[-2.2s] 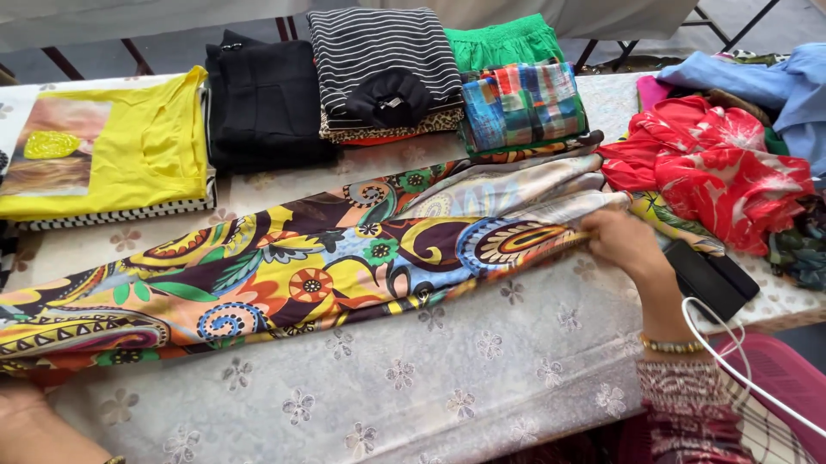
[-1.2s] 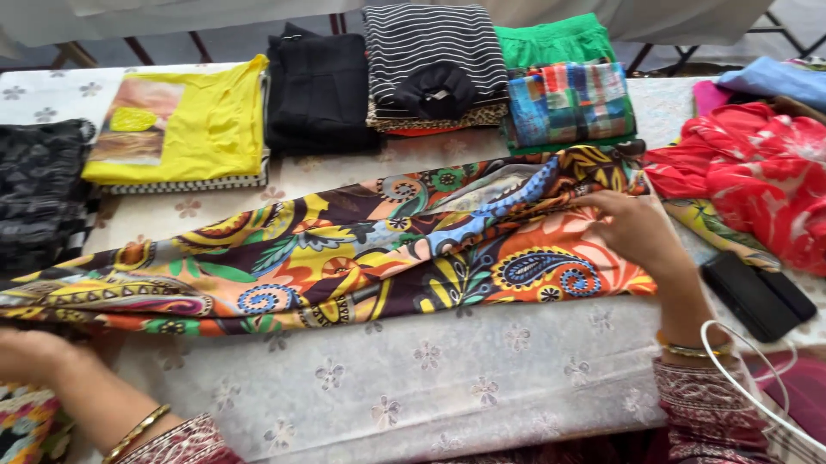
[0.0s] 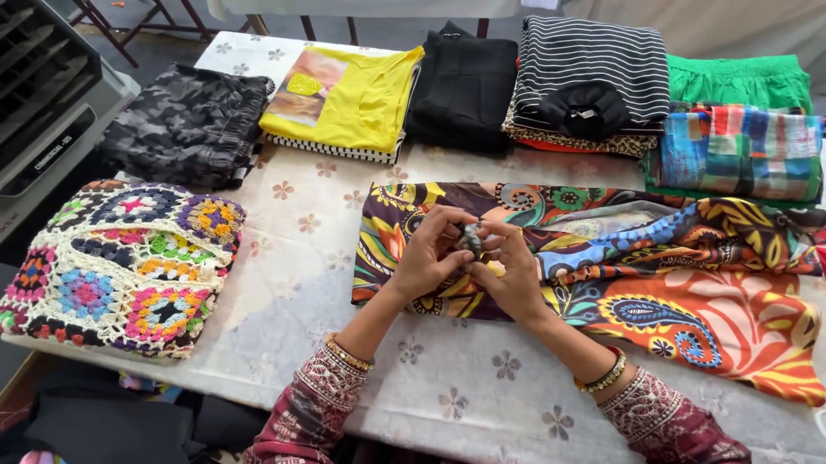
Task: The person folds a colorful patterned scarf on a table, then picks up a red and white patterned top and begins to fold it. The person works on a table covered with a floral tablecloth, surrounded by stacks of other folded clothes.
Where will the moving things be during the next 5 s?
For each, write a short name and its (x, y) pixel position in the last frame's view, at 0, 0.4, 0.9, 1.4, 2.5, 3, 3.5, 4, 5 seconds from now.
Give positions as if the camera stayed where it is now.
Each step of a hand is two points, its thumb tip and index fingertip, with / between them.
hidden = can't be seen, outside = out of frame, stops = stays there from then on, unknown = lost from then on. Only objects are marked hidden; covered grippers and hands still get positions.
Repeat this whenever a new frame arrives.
colorful paisley patterned scarf: (587, 271) (592, 269) (578, 266) (579, 276) (620, 284) (623, 286) (621, 286) (612, 287) (528, 281)
left hand: (471, 255)/(474, 224) (469, 251)/(472, 207) (348, 203)/(354, 189) (400, 213)/(411, 215) (475, 263)/(490, 232) (471, 268)/(486, 222) (464, 270)/(497, 237) (425, 304)/(462, 285) (211, 196)/(186, 154)
right hand: (467, 265)/(482, 226) (491, 250)/(492, 233) (662, 188)/(673, 172) (487, 426)/(477, 420) (484, 279)/(488, 250) (481, 283)/(494, 257) (487, 280)/(495, 258) (466, 338)/(448, 318) (643, 227)/(641, 202)

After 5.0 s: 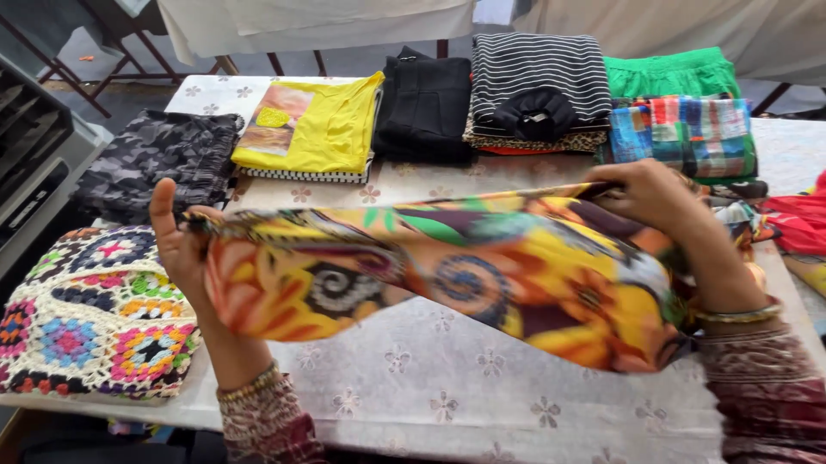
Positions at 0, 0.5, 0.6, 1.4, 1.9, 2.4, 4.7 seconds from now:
colorful paisley patterned scarf: (497, 264) (482, 269) (484, 264) (474, 269) (477, 261) (472, 256) (455, 278)
left hand: (189, 224)/(161, 188) (194, 228)/(169, 210) (191, 232)/(167, 217) (186, 248)/(169, 232) (186, 252)/(171, 233) (189, 253)/(173, 233) (170, 266)/(170, 249)
right hand: (594, 202)/(589, 180) (789, 210)/(765, 203) outside (678, 218)/(678, 213) (686, 182)/(697, 159) (688, 202)/(684, 193) (809, 174)/(811, 169)

